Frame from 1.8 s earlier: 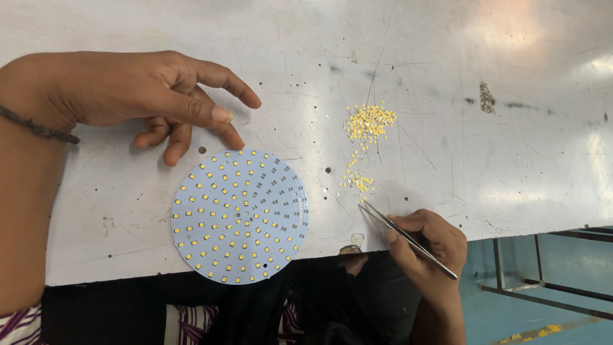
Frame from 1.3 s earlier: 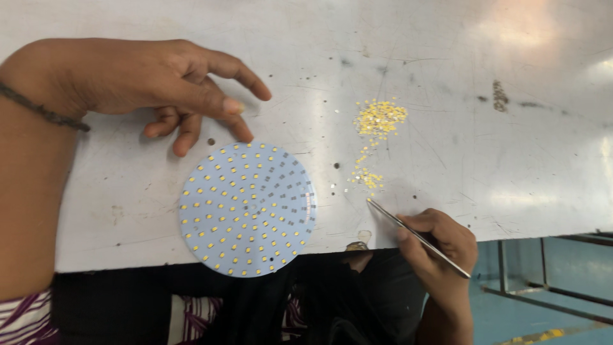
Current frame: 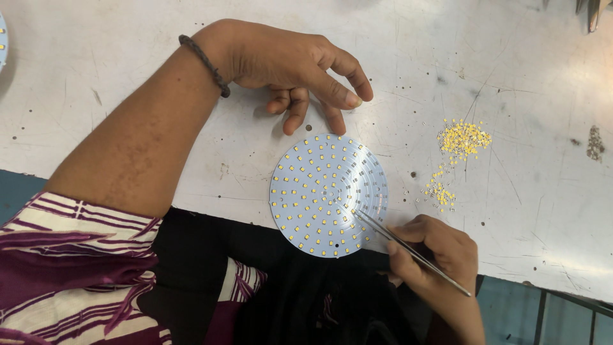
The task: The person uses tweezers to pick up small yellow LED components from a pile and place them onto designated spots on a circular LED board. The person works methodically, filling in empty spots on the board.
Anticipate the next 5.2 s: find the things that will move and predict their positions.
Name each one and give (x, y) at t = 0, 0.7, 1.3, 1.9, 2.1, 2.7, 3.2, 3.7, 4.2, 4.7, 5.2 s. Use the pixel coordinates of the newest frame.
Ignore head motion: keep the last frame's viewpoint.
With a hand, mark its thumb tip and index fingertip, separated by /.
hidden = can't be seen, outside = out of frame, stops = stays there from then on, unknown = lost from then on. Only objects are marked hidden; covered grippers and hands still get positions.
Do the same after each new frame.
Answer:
metal tweezers: (413, 253) (410, 252) (484, 268) (485, 265) (468, 268) (429, 262) (481, 245) (454, 266) (447, 262) (449, 261) (453, 260)
yellow LED chip: hidden hidden (436, 218) (436, 217) (408, 227) (369, 226) hidden hidden hidden hidden hidden
left hand: (351, 110)/(359, 93) (350, 108)/(356, 92) (358, 115)/(362, 102) (358, 116)/(367, 102) (349, 118)/(367, 104) (352, 116)/(361, 100) (354, 120)/(364, 107) stops
right hand: (390, 243)/(397, 241) (389, 245)/(395, 240) (465, 252)/(473, 251) (463, 250)/(470, 244) (443, 253)/(447, 247) (402, 254)/(409, 247) (472, 226)/(480, 225) (429, 248)/(439, 247) (426, 247)/(435, 243) (427, 245)/(438, 243) (430, 244)/(440, 243)

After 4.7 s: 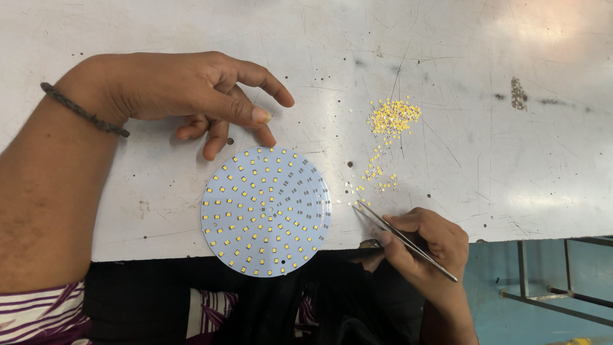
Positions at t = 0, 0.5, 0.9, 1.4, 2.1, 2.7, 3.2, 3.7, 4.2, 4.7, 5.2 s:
metal tweezers: (407, 241) (411, 239) (383, 271) (387, 269) (410, 247) (415, 247) (416, 246) (416, 247) (417, 247) (391, 248) (427, 242)
yellow LED chip: hidden (358, 202) (324, 235) hidden hidden hidden hidden hidden hidden hidden hidden
yellow LED chip: hidden hidden hidden hidden hidden (363, 208) (363, 209) (362, 210) (363, 211) (330, 224) hidden
right hand: (384, 230)/(395, 225) (387, 228)/(396, 224) (356, 260)/(369, 257) (360, 260)/(373, 252) (385, 236)/(396, 227) (391, 235)/(401, 230) (392, 235)/(401, 228) (392, 236)/(400, 228) (392, 236)/(400, 228) (365, 245)/(373, 239) (402, 233)/(407, 228)

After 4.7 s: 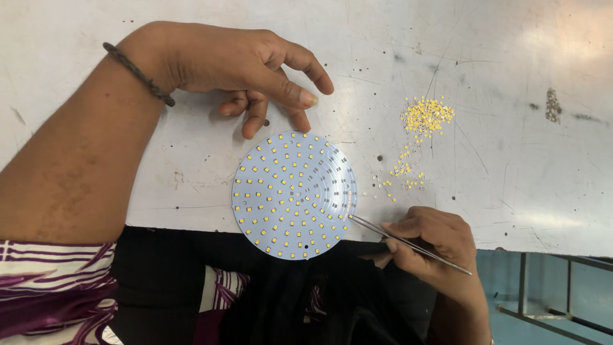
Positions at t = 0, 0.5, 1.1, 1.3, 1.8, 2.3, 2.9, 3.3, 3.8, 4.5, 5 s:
metal tweezers: (411, 244) (446, 243) (446, 237) (450, 238) (416, 235) (444, 228) (445, 229) (406, 242) (444, 227) stops
yellow LED chip: hidden hidden (392, 200) (390, 203) (351, 214) hidden hidden hidden hidden hidden hidden
yellow LED chip: hidden hidden hidden hidden hidden (384, 195) (383, 199) (344, 217) hidden hidden hidden
left hand: (303, 108)/(321, 89) (305, 107)/(328, 90) (313, 107)/(326, 91) (306, 109)/(324, 92) (306, 116)/(325, 94) (312, 114)/(330, 95) (314, 116)/(335, 95) (314, 119)/(329, 97) (315, 116)/(336, 99) (323, 114)/(335, 99) (322, 116)/(336, 100)
right hand: (385, 240)/(393, 234) (421, 231)/(427, 227) (423, 232)/(431, 224) (424, 227)/(429, 220) (390, 235)/(395, 225) (418, 221)/(424, 214) (418, 224)/(424, 217) (379, 238)/(386, 232) (420, 216)/(421, 212) (421, 217)/(423, 209) (422, 219)/(426, 209)

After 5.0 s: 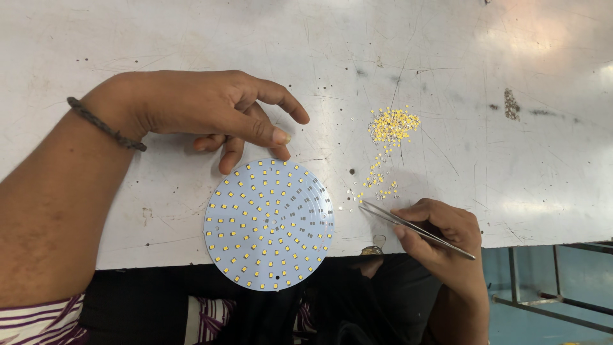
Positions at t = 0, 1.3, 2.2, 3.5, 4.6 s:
metal tweezers: (418, 230) (417, 240) (421, 227) (369, 246) (378, 215)
round LED circuit board: (269, 225) (269, 225) (269, 225) (269, 225) (244, 198)
left hand: (283, 144)/(301, 120) (276, 143)/(301, 120) (278, 145)/(301, 119) (280, 145)/(294, 115) (188, 309)/(218, 270)
right hand: (396, 227)/(400, 218) (387, 226)/(391, 223) (398, 216)/(402, 208) (344, 246)/(347, 236) (359, 213)/(357, 204)

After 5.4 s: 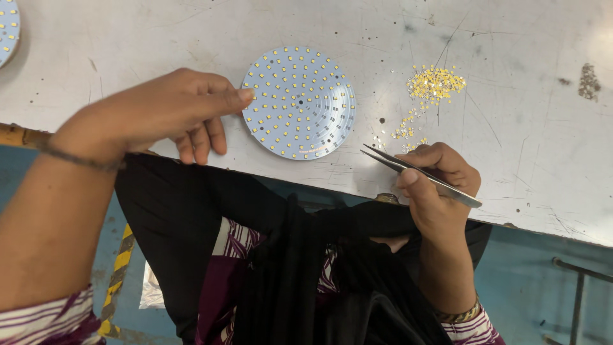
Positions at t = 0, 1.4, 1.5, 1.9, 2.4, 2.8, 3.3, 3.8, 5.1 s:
metal tweezers: (421, 176) (489, 194) (483, 191) (478, 187) (480, 191) (393, 179) (395, 186) (474, 182) (424, 164)
round LED circuit board: (299, 103) (339, 117) (339, 122) (334, 135) stops
yellow LED chip: hidden (430, 147) (430, 147) (431, 148) (430, 147) (348, 145) hidden hidden hidden
left hand: (246, 95)/(235, 123) outside/(364, 21) outside/(368, 26) (360, 8)/(366, 31) (353, 10)/(366, 28) (349, 25)/(359, 35) (351, 27)/(364, 37) (355, 33)/(364, 49) (349, 36)/(360, 40)
right hand: (405, 168)/(403, 162) (469, 178)/(476, 176) (461, 178)/(470, 174) (457, 174)/(467, 169) (461, 171)/(466, 168) (373, 166)/(383, 162) (374, 174)/(384, 169) (454, 166)/(462, 161) (400, 168)/(402, 156)

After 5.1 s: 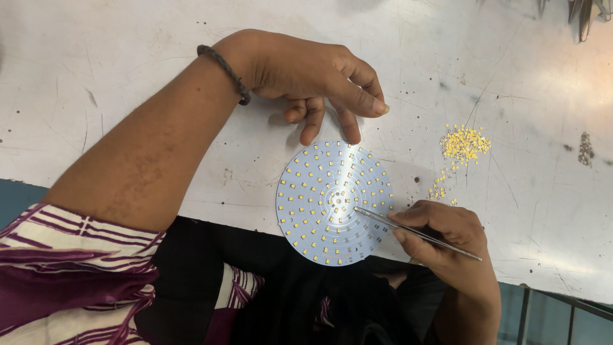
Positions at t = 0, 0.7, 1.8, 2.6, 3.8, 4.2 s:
metal tweezers: (418, 234) (472, 247) (466, 251) (444, 245) (453, 259) (429, 244)
right hand: (394, 235)/(396, 222) (455, 234)/(457, 227) (447, 231)/(447, 230) (423, 242)/(424, 233) (429, 252)/(435, 246) (407, 241)/(411, 233)

